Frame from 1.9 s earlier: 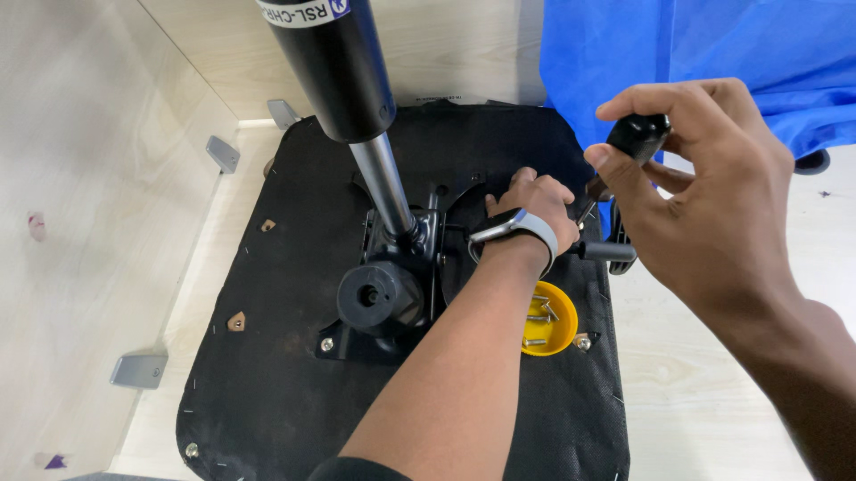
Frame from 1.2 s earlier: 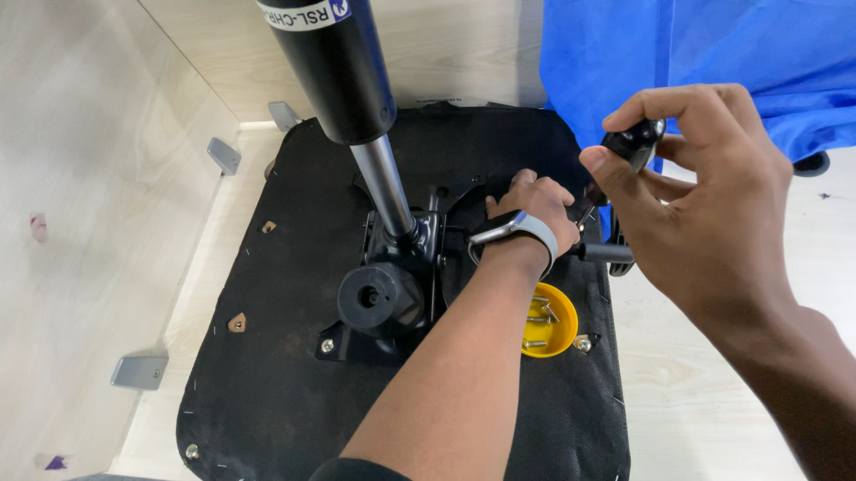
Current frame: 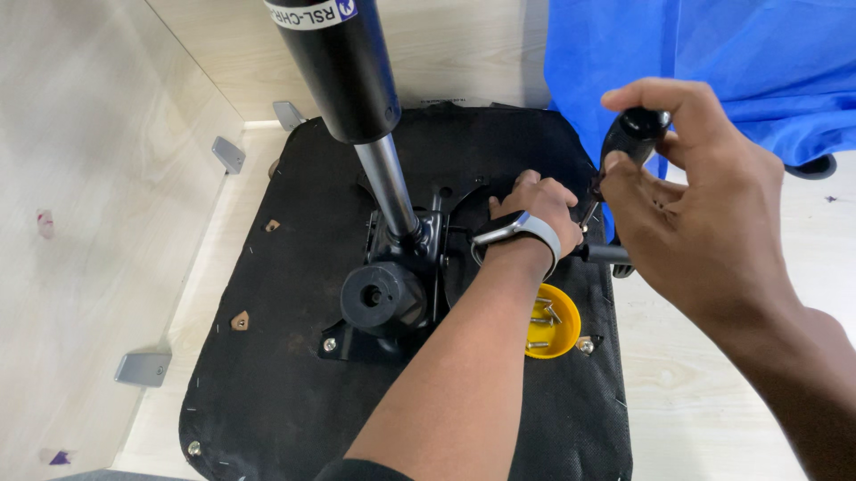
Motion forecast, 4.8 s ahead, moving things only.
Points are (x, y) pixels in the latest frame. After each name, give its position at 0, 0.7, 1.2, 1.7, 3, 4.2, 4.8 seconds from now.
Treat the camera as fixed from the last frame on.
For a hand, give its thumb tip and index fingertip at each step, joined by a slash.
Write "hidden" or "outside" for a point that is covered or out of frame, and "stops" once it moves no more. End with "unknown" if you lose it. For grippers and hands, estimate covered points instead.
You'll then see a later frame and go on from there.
right hand: (615, 149)/(618, 101) (610, 158)/(636, 94) (597, 156)/(638, 115) (624, 152)/(621, 85) (626, 153)/(637, 88) (602, 168)/(612, 111) (627, 159)/(641, 108)

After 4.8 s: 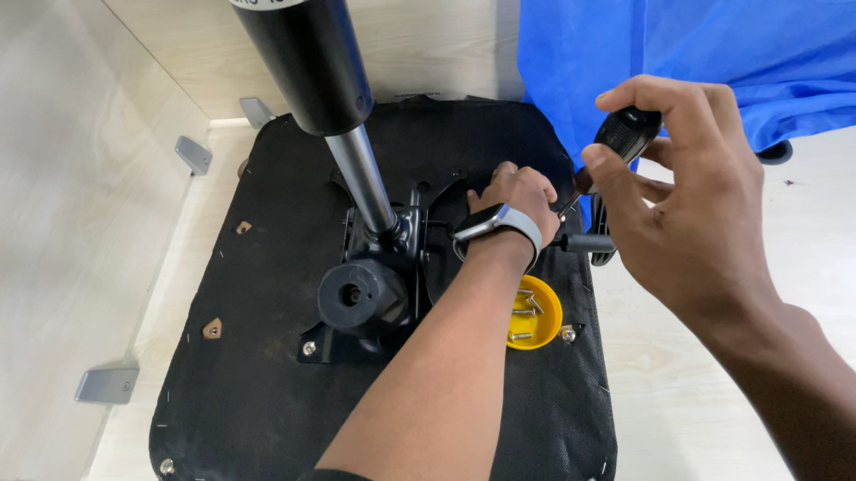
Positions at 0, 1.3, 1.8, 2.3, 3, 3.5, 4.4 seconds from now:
left hand: (555, 218)/(552, 198) (557, 229)/(554, 218) stops
right hand: (600, 149)/(612, 98) (617, 146)/(625, 104) (603, 152)/(618, 75) (584, 151)/(591, 104) (595, 154)/(644, 80) (596, 142)/(641, 94) (584, 149)/(605, 97)

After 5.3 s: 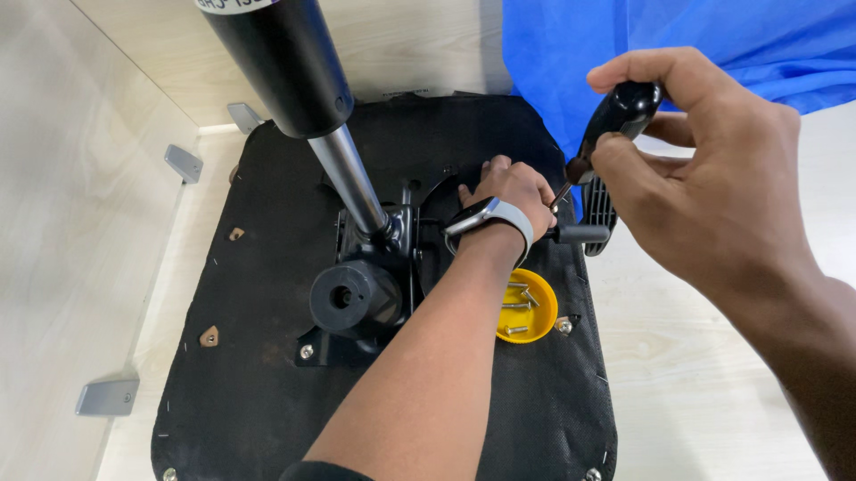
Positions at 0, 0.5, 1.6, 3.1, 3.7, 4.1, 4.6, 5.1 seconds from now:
black-handled screwdriver: (602, 135) (601, 134) (577, 137) (599, 132) (603, 129) (597, 139) (595, 138) (583, 134)
right hand: (615, 133)/(603, 78) (590, 135)/(615, 54) (581, 151)/(586, 83) (607, 132)/(600, 73) (612, 131)/(608, 49) (582, 141)/(585, 91) (576, 148)/(589, 95) (597, 138)/(577, 73)

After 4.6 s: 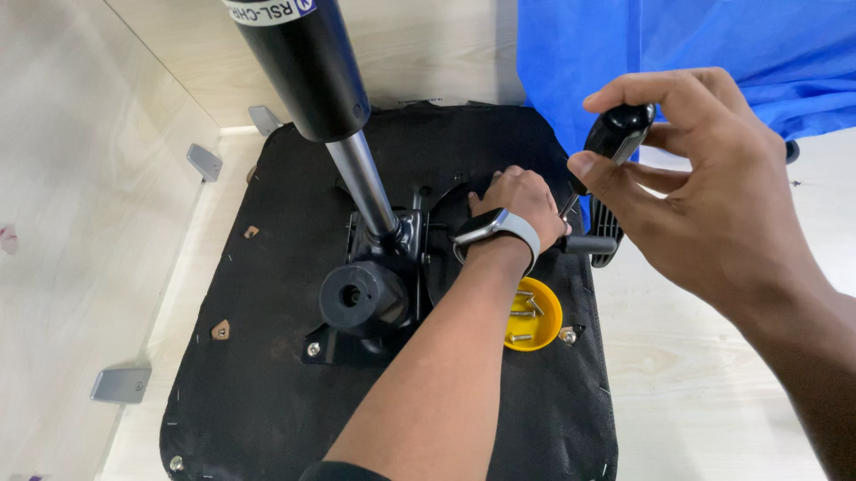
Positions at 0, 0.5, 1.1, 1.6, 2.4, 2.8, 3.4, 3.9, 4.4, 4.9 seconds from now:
black-handled screwdriver: (603, 148) (592, 144) (599, 137) (596, 143) (596, 146) (599, 152) (598, 151) (581, 153) (592, 153) (597, 147)
right hand: (585, 157)/(598, 107) (606, 148)/(588, 86) (607, 143)/(608, 66) (583, 156)/(608, 73) (592, 156)/(599, 86) (593, 161)/(599, 101) (603, 153)/(597, 95) (568, 164)/(579, 84) (561, 162)/(603, 100) (592, 154)/(595, 89)

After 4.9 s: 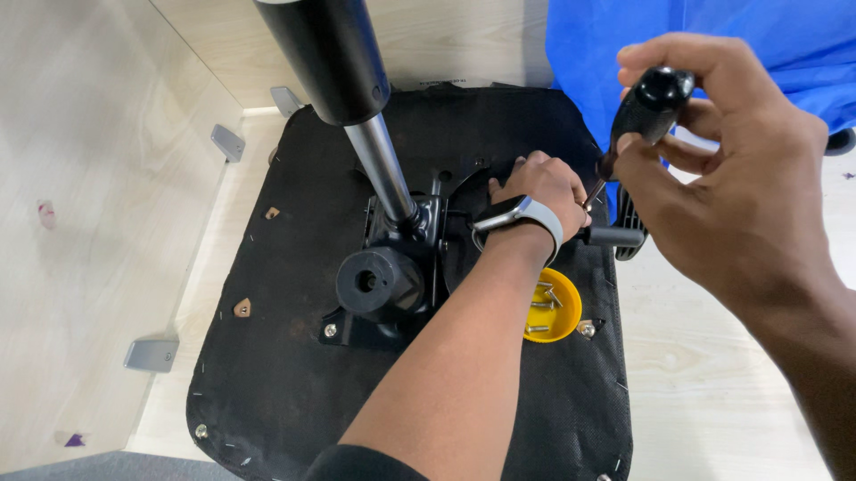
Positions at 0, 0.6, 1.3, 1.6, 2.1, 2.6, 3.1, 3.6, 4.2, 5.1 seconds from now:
black-handled screwdriver: (633, 130) (623, 132) (615, 135) (625, 135) (627, 126) (630, 125) (630, 121) (627, 117) (636, 114) (638, 116)
right hand: (626, 138)/(635, 65) (615, 133)/(622, 53) (618, 140)/(613, 76) (609, 140)/(627, 89) (640, 126)/(647, 53) (651, 122)/(643, 49) (652, 113)/(639, 44) (625, 110)/(635, 35) (635, 102)/(662, 25) (644, 111)/(650, 36)

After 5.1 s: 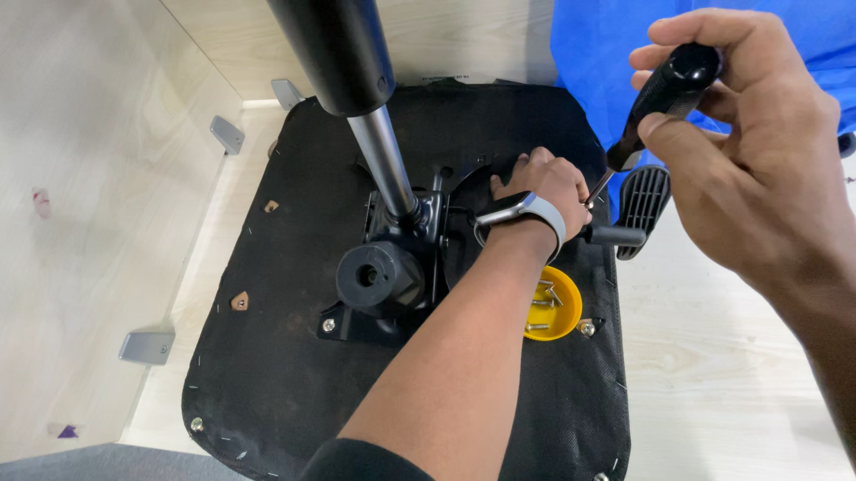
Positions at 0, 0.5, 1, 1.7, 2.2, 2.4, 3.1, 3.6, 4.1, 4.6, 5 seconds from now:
black-handled screwdriver: (649, 115) (646, 122) (650, 111) (636, 117) (705, 92) (750, 107) (831, 241) (835, 331) (769, 355) (740, 359) (628, 299)
silver screw: (590, 204) (588, 204) (585, 204) (588, 202) (586, 185) (587, 163) (670, 164) (745, 243) (689, 281) (652, 297) (576, 314)
left hand: (590, 217)/(587, 202) (591, 218)/(584, 202) (590, 218)/(589, 199) (593, 218)/(585, 199) (595, 195)/(586, 191) (600, 166)/(605, 144) (679, 177)/(676, 145) (749, 252)/(733, 210) (679, 285)/(697, 242) (677, 315)/(673, 267) (578, 352)/(546, 276)
right hand: (655, 111)/(665, 34) (621, 127)/(648, 53) (668, 113)/(682, 32) (626, 118)/(649, 26) (736, 79)/(741, 54) (815, 59)/(777, 54) (752, 159)/(768, 144) (762, 251)/(760, 257) (705, 291)/(700, 293) (677, 300)/(670, 300) (597, 328)/(610, 312)

